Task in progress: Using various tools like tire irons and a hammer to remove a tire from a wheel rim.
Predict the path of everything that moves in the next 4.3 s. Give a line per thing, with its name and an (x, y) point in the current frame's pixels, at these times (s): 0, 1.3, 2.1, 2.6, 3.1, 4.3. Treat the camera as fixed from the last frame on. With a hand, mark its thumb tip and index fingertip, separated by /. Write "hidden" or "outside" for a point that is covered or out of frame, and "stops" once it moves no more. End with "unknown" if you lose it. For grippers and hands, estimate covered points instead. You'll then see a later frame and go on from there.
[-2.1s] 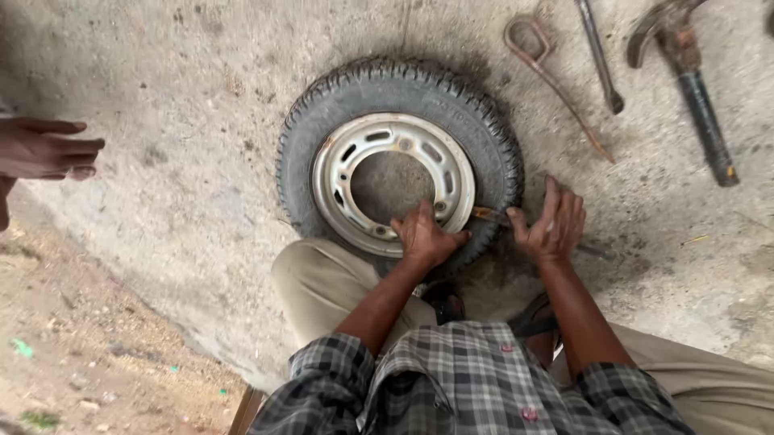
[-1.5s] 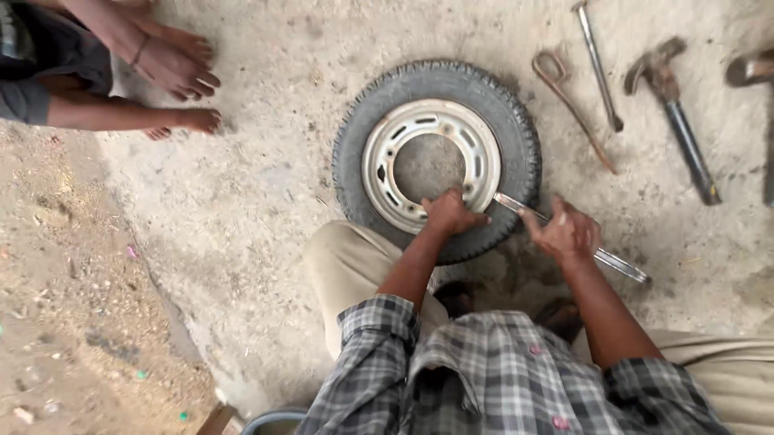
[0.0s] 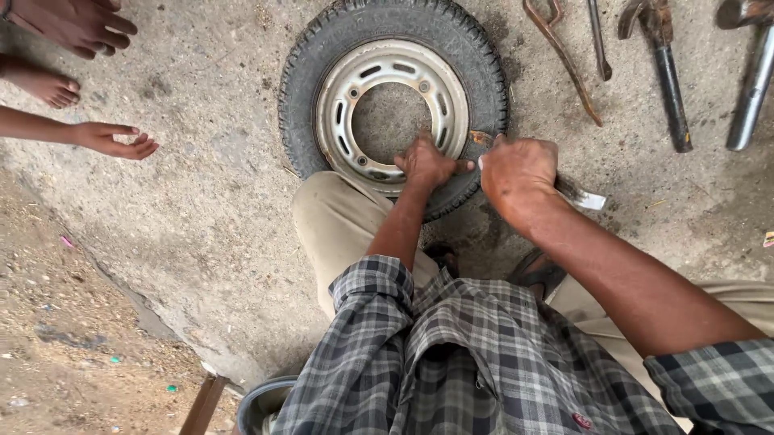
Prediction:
small tire on white rim: (393, 111) (380, 133) (386, 118) (394, 98) (404, 106) (391, 120)
flat steel tire iron: (535, 170) (549, 142) (561, 151) (573, 161) (581, 175) (543, 147)
left hand: (473, 167)/(429, 138) (465, 165)/(427, 149) (467, 165)/(424, 136) (461, 175)/(426, 141) (458, 187)/(432, 153) (460, 150)/(430, 139)
right hand: (500, 169)/(515, 157) (530, 125)/(555, 98) (531, 129)/(550, 109) (564, 148)/(548, 127) (546, 176)/(535, 154) (524, 156)/(527, 161)

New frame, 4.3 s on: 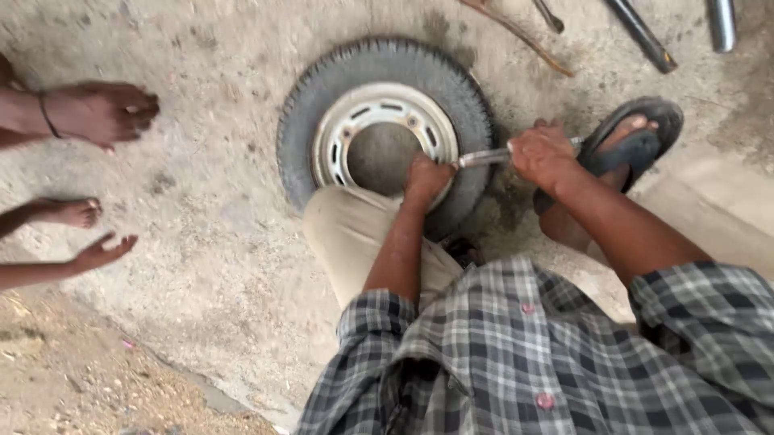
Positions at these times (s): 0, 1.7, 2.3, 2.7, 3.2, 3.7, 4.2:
small tire on white rim: (386, 145) (400, 158) (367, 160) stops
flat steel tire iron: (532, 150) (517, 165) stops
claw hammer: (624, 12) (624, 12) (652, 9) (652, 21) outside (595, 174) hidden
curved bead-breaking chisel: hidden hidden (449, 56) (470, 82) (484, 118) (473, 132) (476, 124)
left hand: (455, 165)/(425, 160) (442, 27)/(407, 19) (476, 69)/(471, 52) (487, 101)/(490, 71) (509, 125)/(497, 113) (494, 135)/(485, 121) (497, 132)/(490, 122)

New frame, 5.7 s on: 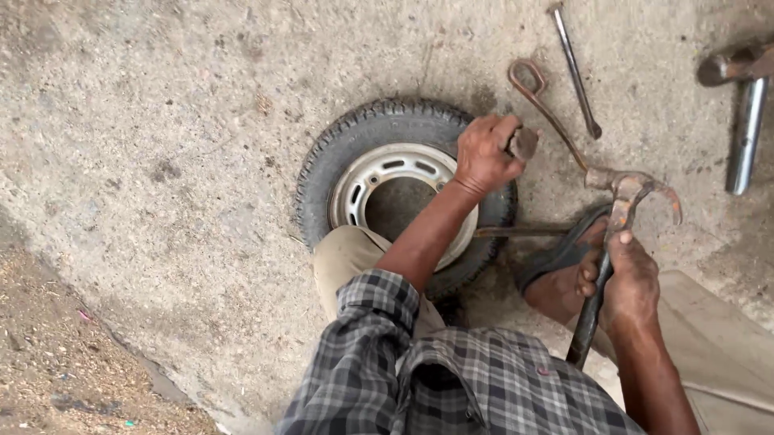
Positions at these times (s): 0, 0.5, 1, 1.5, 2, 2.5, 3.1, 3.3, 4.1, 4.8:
small tire on white rim: (404, 201) (404, 201) (404, 201) (404, 201) (404, 201) (404, 201) (404, 201) (404, 201) (422, 184) (427, 179)
flat steel tire iron: (547, 231) (547, 231) (547, 231) (547, 231) (547, 231) (547, 231) (547, 231) (547, 231) (561, 211) (595, 215)
claw hammer: (611, 254) (618, 236) (575, 228) (668, 254) (626, 316) (552, 292) (688, 90) (712, 101) (692, 123) (692, 123)
curved bead-breaking chisel: (498, 151) (507, 158) (503, 138) (520, 258) (506, 246) (503, 258) (581, 110) (596, 91) (631, 103) (631, 103)
left hand: (530, 141)/(518, 134) (533, 158)/(526, 135) (523, 141)/(519, 118) (548, 274)/(542, 257) (535, 256)/(525, 239) (530, 269)/(526, 240) (593, 85)/(578, 83) (597, 71)/(583, 69) (354, 197)/(316, 188) (362, 187)/(314, 177)
right hand: (625, 230)/(597, 239) (618, 225)/(591, 232) (570, 195)/(556, 202) (682, 221)/(649, 233) (669, 321)/(636, 320) (554, 291)/(556, 278) (664, 110)/(686, 92) (671, 122)/(694, 101) (547, 211)/(549, 217) (560, 227)/(574, 222)

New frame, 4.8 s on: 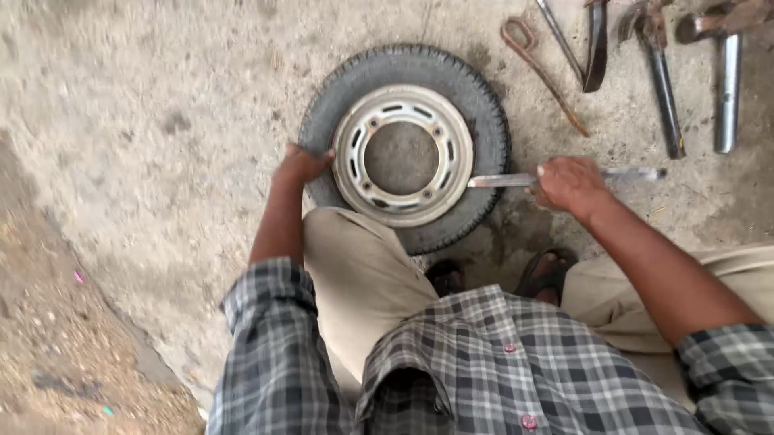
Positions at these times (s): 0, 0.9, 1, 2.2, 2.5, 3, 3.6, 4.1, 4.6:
small tire on white rim: (404, 151) (382, 168) (373, 160) (367, 162) (367, 184) (373, 170) (362, 183) (372, 169) (367, 171)
flat steel tire iron: (566, 178) (578, 141) (569, 158) (518, 194) (506, 174) (520, 193) (569, 165) (518, 208) (501, 232)
left hand: (336, 154)/(288, 144) (434, 232)/(413, 174) (397, 235)/(399, 184) (446, 211)/(400, 179) (440, 222)/(393, 189) (436, 213)/(398, 177) (410, 247)/(399, 208) (409, 233)/(397, 189) (439, 222)/(404, 189)
right hand: (533, 193)/(547, 189) (541, 133)/(528, 114) (537, 149)/(509, 137) (484, 193)/(505, 159) (486, 151)/(514, 123) (490, 160)/(506, 152) (523, 172)/(513, 138) (497, 197)/(479, 186) (486, 222)/(472, 196)

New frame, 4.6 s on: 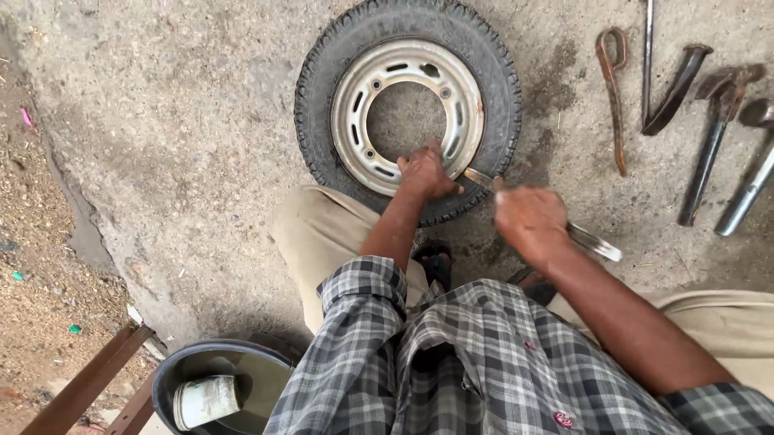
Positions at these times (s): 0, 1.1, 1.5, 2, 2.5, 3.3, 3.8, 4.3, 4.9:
small tire on white rim: (408, 114) (403, 117) (403, 127) (397, 118) (388, 117) (394, 122) (389, 136) (386, 133) (391, 138)
flat steel tire iron: (541, 214) (531, 200) (535, 194) (536, 204) (599, 165) (535, 223) (514, 205) (512, 203) (533, 220)
left hand: (462, 193)/(436, 149) (448, 192)/(432, 158) (446, 195)/(425, 148) (440, 187)/(426, 146) (387, 194)/(393, 166) (454, 195)/(423, 148) (448, 197)/(419, 164) (448, 197)/(419, 163) (452, 192)/(425, 150)
right hand: (515, 206)/(507, 177) (527, 158)/(561, 146) (527, 154)/(554, 140) (505, 198)/(508, 178) (556, 166)/(541, 140) (511, 215)/(497, 185) (494, 172)/(528, 153) (501, 169)/(525, 153) (496, 202)/(506, 180)

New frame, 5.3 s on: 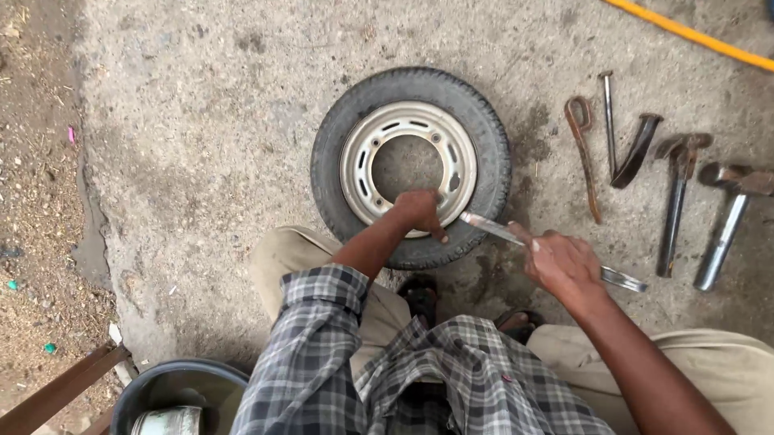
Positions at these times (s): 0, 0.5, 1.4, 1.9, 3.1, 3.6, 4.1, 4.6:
small tire on white rim: (410, 168) (422, 168) (406, 185) (415, 173) (412, 164) (433, 156) (430, 135) (415, 143)
flat steel tire iron: (553, 251) (566, 224) (548, 242) (541, 226) (616, 167) (614, 164) (554, 189) (548, 199)
left hand: (442, 242)/(431, 203) (476, 231)/(448, 185) (474, 231)/(439, 206) (475, 226)/(442, 194) (473, 202)/(430, 152) (402, 204)/(425, 186) (463, 179)/(439, 140) (471, 197)/(440, 138)
right hand: (526, 246)/(518, 221) (546, 218)/(529, 198) (516, 224)/(544, 195) (535, 196)/(561, 182) (593, 163)/(598, 149) (585, 155)/(595, 139) (538, 190)/(545, 176) (533, 200)/(543, 191)

